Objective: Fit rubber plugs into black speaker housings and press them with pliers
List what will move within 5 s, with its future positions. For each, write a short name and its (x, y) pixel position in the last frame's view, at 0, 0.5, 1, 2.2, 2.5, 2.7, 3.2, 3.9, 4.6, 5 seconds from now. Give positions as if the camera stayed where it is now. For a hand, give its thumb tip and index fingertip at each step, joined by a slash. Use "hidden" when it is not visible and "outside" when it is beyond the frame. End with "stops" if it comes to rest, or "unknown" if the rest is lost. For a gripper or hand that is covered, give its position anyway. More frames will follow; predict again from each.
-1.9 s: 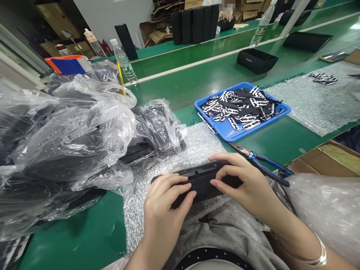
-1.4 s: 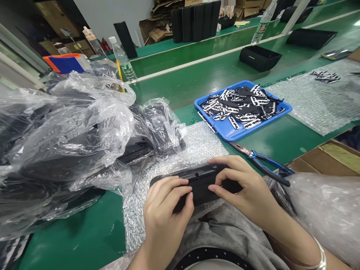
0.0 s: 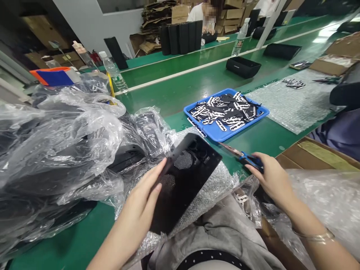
black speaker housing: (181, 184) (204, 205) (214, 210) (214, 215) (215, 213) (216, 213) (217, 214) (217, 214) (201, 171) (178, 188)
blue-handled needle-nose pliers: (245, 157) (233, 174) (220, 178) (232, 188) (240, 207) (239, 210) (239, 210) (251, 213) (240, 185) (233, 165)
left hand: (161, 184)/(168, 161) (186, 210)/(170, 171) (185, 184)/(185, 188) (190, 195)/(187, 198) (192, 217)/(197, 198) (200, 225)/(198, 214) (204, 228)/(198, 219) (205, 225)/(194, 223) (183, 186)/(185, 186) (179, 174)/(185, 176)
right hand: (247, 165)/(249, 158) (253, 176)/(239, 174) (241, 170)/(230, 174) (249, 178)/(249, 184) (262, 195)/(254, 195) (261, 202)/(252, 200) (254, 197)/(253, 202) (266, 197)/(267, 205) unknown

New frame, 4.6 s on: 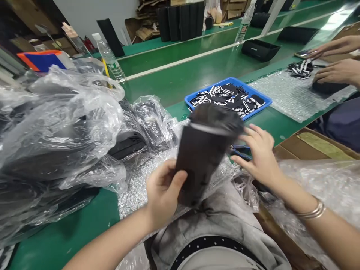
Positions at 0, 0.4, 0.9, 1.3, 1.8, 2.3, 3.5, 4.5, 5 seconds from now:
black speaker housing: (205, 154) (191, 166) (197, 163) (177, 78) (183, 73) stops
black speaker housing: (153, 124) (153, 124) (153, 124) (153, 124) (153, 124) (153, 124) hidden (212, 137) (196, 175)
blue-handled needle-nose pliers: (244, 170) (238, 152) stops
clear plastic bag: (155, 121) (155, 121) (155, 121) (155, 121) (155, 125) (174, 124) (230, 165) hidden hidden
left hand: (186, 169)/(188, 171) (182, 159)/(187, 161) (199, 189)/(186, 153) (199, 187)/(192, 157) (185, 171)/(186, 155) (174, 158)/(162, 143) (165, 190)/(145, 166) unknown

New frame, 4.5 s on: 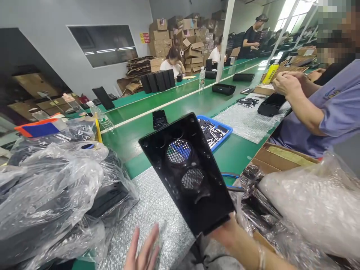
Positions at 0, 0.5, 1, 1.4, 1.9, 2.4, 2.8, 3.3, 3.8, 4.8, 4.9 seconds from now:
black speaker housing: (187, 174) (176, 218) (181, 221) (171, 217) (174, 215) (174, 215) (174, 215) (174, 215) (174, 215) (168, 216) (170, 215)
black rubber plug strip: hidden hidden hidden (166, 209) (157, 241) (155, 241) (158, 245) (163, 226) (164, 218) (157, 211) (161, 212)
white backing paper strip: hidden hidden hidden hidden hidden hidden hidden (187, 208) (221, 215) hidden hidden
right hand: (217, 186)/(191, 200) (199, 149)/(200, 150) unknown

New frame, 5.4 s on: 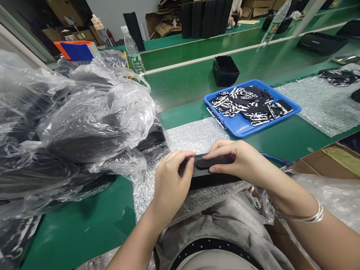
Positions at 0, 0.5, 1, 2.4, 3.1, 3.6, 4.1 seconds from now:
black speaker housing: (208, 170) (207, 171) (212, 169) (211, 184) (210, 184) (215, 176) (203, 179)
blue-handled needle-nose pliers: (273, 159) (273, 159) (273, 159) (273, 159) (273, 159) (273, 159) (296, 152)
black rubber plug strip: (208, 162) (205, 161) (209, 158) (219, 181) (215, 183) (212, 173) hidden
left hand: (189, 158)/(195, 156) (199, 162)/(204, 161) (199, 161)/(203, 162) (209, 190)/(212, 190) (206, 192)/(213, 190) (205, 181)/(212, 181) (185, 181)/(192, 154)
right hand: (208, 167)/(201, 163) (208, 170)/(201, 162) (219, 151)/(226, 161) (234, 181)/(237, 188) (226, 188)/(223, 190) (267, 161)/(265, 154) (274, 162)/(278, 163)

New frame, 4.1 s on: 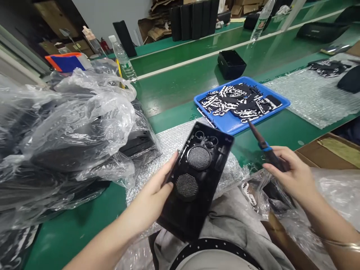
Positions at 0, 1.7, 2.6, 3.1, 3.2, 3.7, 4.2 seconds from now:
black speaker housing: (194, 180) (212, 196) (216, 196) stops
blue-handled needle-nose pliers: (267, 150) hidden (226, 164) (226, 163) (229, 163) (225, 163) (231, 165)
left hand: (173, 183)/(180, 156) (189, 175)/(188, 172) (191, 178)/(190, 173) (191, 177)/(190, 174) (191, 174)/(190, 174) (192, 175)/(190, 173) (195, 180)/(188, 179)

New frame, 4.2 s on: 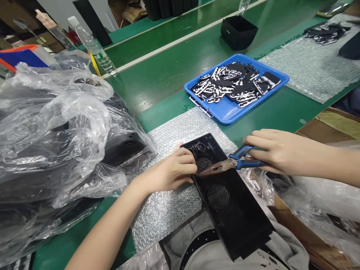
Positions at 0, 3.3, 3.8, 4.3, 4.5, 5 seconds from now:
black speaker housing: (224, 197) (227, 201) (230, 206) (220, 143) (182, 150) (174, 146)
blue-handled needle-nose pliers: (236, 160) hidden hidden hidden (256, 153) (256, 153)
left hand: (197, 181)/(189, 181) (216, 217)/(202, 213) (218, 224)/(204, 217) (188, 169)/(190, 171) (171, 159)/(172, 153) (165, 149)/(168, 146)

